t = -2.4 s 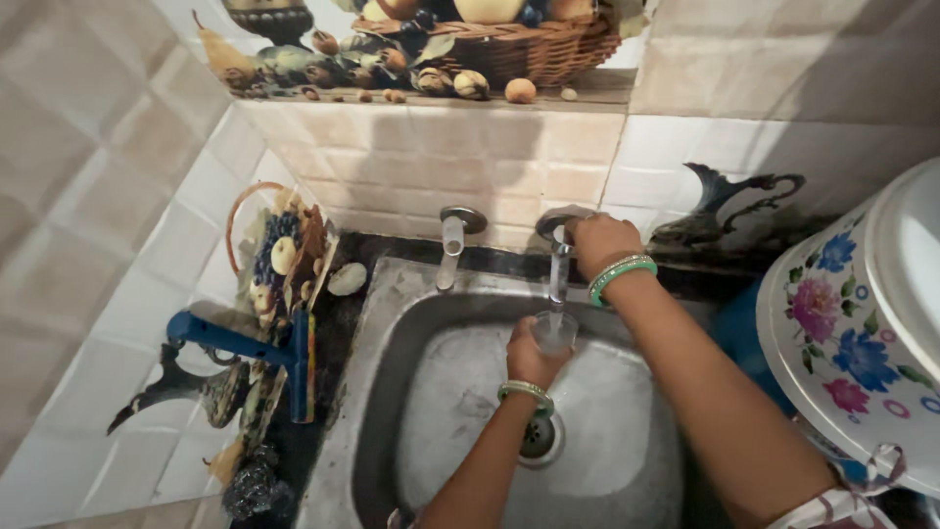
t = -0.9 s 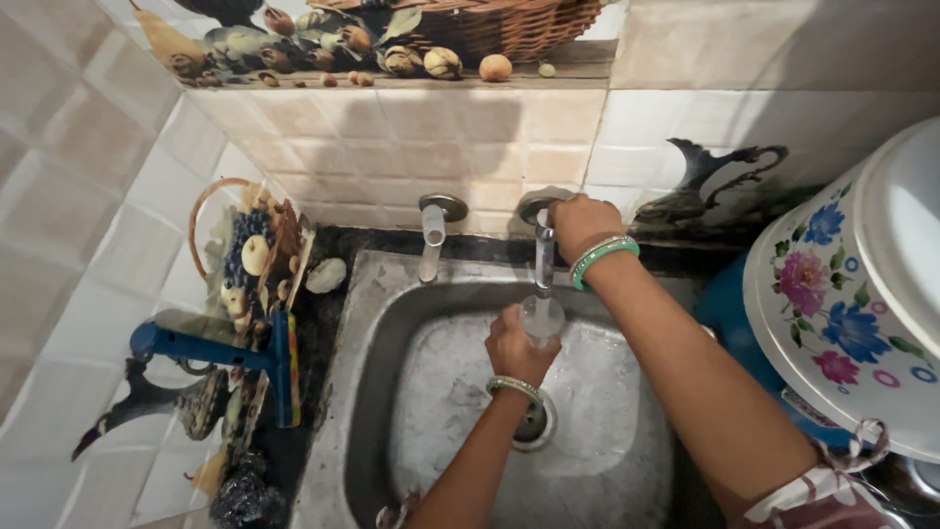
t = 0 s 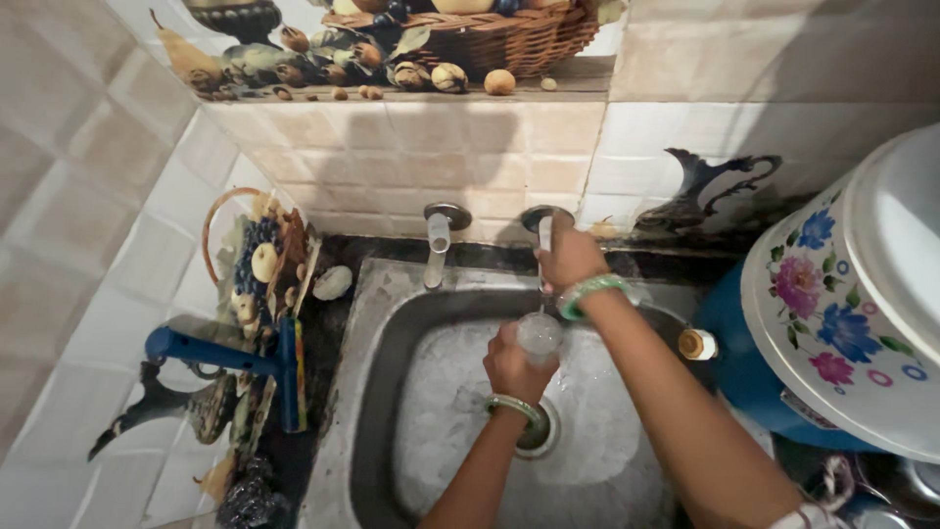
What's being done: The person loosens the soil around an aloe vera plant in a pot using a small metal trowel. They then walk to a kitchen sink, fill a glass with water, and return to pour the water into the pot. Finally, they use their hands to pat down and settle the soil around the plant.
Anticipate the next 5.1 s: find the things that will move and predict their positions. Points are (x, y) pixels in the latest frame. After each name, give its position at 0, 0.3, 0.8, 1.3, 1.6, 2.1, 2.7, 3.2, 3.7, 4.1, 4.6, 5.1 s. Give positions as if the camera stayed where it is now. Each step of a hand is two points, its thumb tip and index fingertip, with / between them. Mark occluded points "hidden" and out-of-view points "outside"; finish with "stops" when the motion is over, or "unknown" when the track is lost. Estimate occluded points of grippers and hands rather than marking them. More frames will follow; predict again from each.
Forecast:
clear drinking glass: (539, 336) (515, 368) (445, 524) outside outside outside outside outside outside outside outside outside
left hand: (552, 354)/(525, 328) (536, 389)/(499, 353) outside/(419, 492) outside outside outside outside outside outside outside outside outside
right hand: (540, 253)/(555, 226) (603, 382)/(601, 352) (583, 509)/(574, 486) outside outside outside outside outside outside outside outside outside

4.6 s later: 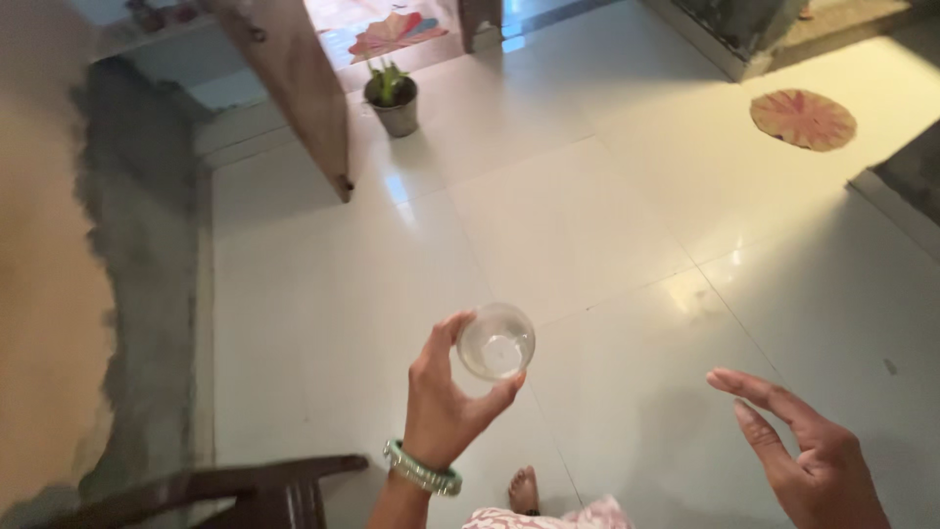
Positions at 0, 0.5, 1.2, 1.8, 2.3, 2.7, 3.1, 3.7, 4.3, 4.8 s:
clear drinking glass: (496, 341) (611, 63) outside outside outside outside outside outside (426, 53) (434, 93)
left hand: (516, 377)/(470, 319) (628, 84)/(591, 48) outside outside outside outside outside outside (426, 25)/(414, 27) (426, 61)/(417, 59)
right hand: (738, 410)/(717, 384) (762, 143)/(753, 137) outside outside outside outside outside outside (432, 57)/(419, 49) (440, 96)/(430, 89)

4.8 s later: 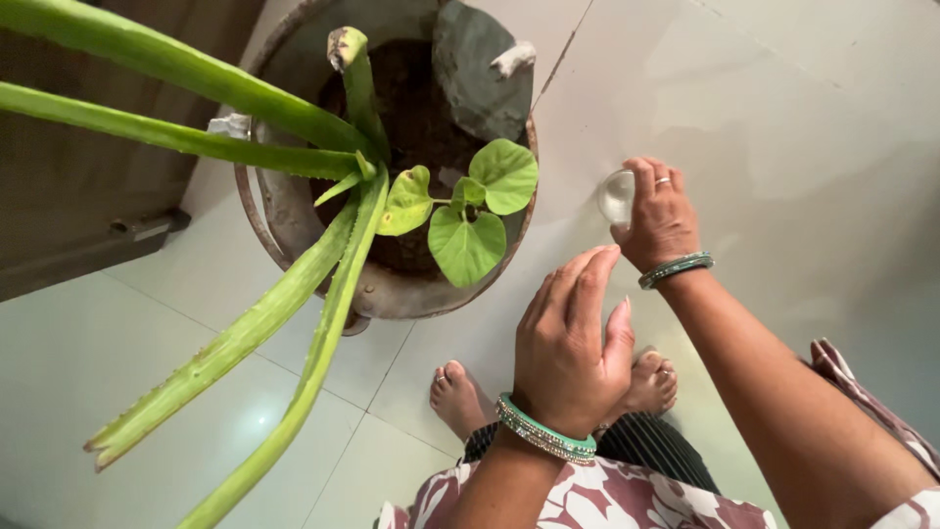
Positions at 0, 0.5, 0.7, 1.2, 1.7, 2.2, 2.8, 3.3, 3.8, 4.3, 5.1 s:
small metal trowel: (486, 69) (486, 69) (486, 69) (468, 67) (477, 81) (599, 206) outside (417, 474) (432, 318) (349, 296) (186, 251)
left hand: (620, 310)/(609, 247) (619, 382)/(608, 320) (610, 439)/(595, 375) (486, 519)/(463, 465) outside outside outside/(339, 525) (400, 520)/(365, 492) (405, 357)/(397, 335) (303, 371)/(283, 352) (133, 310)/(109, 297)
right hand: (621, 222)/(629, 165) (632, 231)/(684, 153) (641, 206)/(648, 192) (484, 123)/(463, 35) (474, 99)/(478, 85) (666, 274)/(666, 255) outside outside/(625, 466) (466, 96)/(429, 70) (446, 23)/(482, 20) (411, 280)/(328, 254)

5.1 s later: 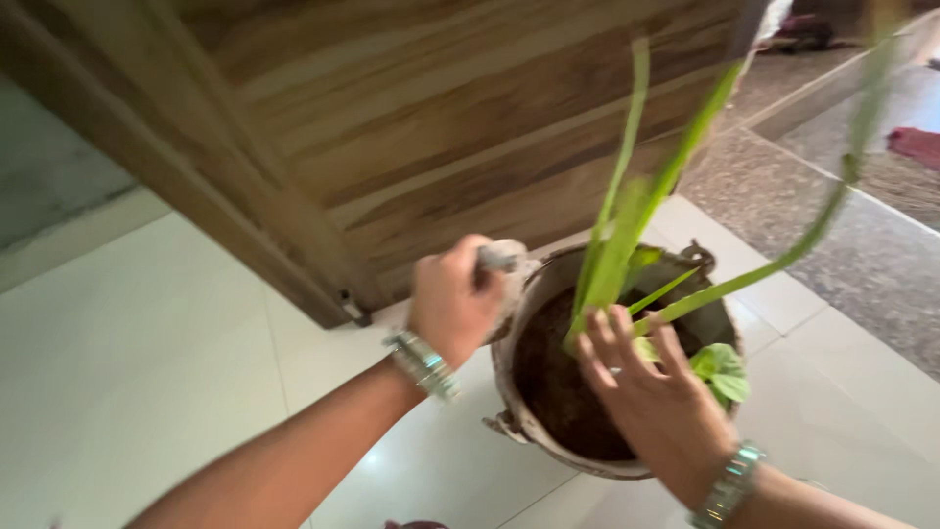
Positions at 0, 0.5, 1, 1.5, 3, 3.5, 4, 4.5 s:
small metal trowel: (502, 276) (536, 274) (535, 280) (534, 283) (535, 303) (533, 285) (539, 303) (537, 300)
left hand: (501, 261)/(498, 248) (546, 290)/(538, 265) (538, 299)/(531, 278) (549, 305)/(548, 287) (539, 301)/(533, 276) (545, 287)/(542, 256) (538, 304)/(531, 283) (536, 305)/(527, 277)
right hand: (626, 397)/(583, 334) (623, 489)/(590, 443) (639, 489)/(611, 435) (656, 486)/(606, 431) (638, 478)/(640, 456) (640, 478)/(639, 457) (638, 480)/(650, 464) (640, 480)/(644, 458)

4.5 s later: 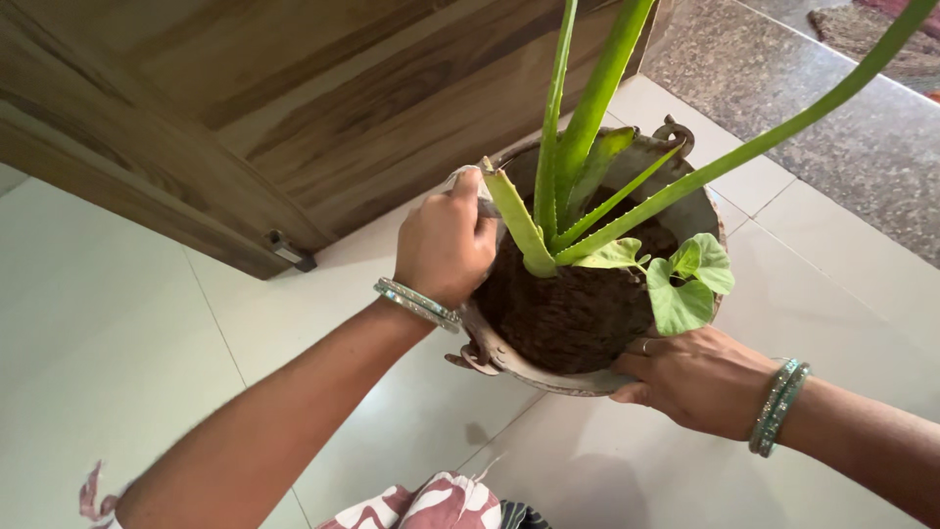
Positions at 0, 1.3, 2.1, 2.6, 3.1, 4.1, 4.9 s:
small metal trowel: (489, 213) (488, 204) (493, 202) (486, 204) (489, 226) (498, 290) (551, 334)
left hand: (488, 219)/(475, 186) (483, 199)/(480, 163) (498, 190)/(490, 176) (481, 209)/(480, 170) (487, 229)/(481, 192) (508, 285)/(487, 247) (571, 350)/(548, 342)
right hand: (621, 396)/(622, 370) (618, 396)/(623, 373) (615, 393)/(618, 365) (812, 269)/(767, 241) (683, 228)/(707, 172) (693, 234)/(698, 183) (693, 236)/(703, 184)

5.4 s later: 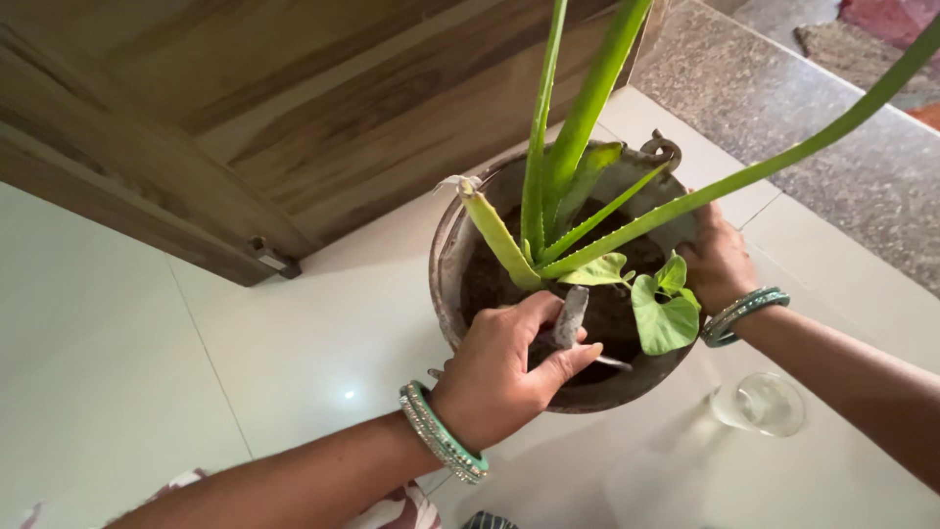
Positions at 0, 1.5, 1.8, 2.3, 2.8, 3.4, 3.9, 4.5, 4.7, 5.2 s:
small metal trowel: (574, 335) (568, 327) (548, 329) (536, 333) (543, 334) (544, 338) (540, 330) (565, 337) (555, 345) (538, 338)
left hand: (585, 357)/(565, 341) (577, 348)/(557, 321) (559, 347)/(536, 334) (547, 346)/(519, 338) (568, 341)/(543, 330) (563, 352)/(537, 335) (553, 351)/(525, 331) (570, 355)/(554, 334) (569, 362)/(548, 351) (561, 350)/(534, 336)

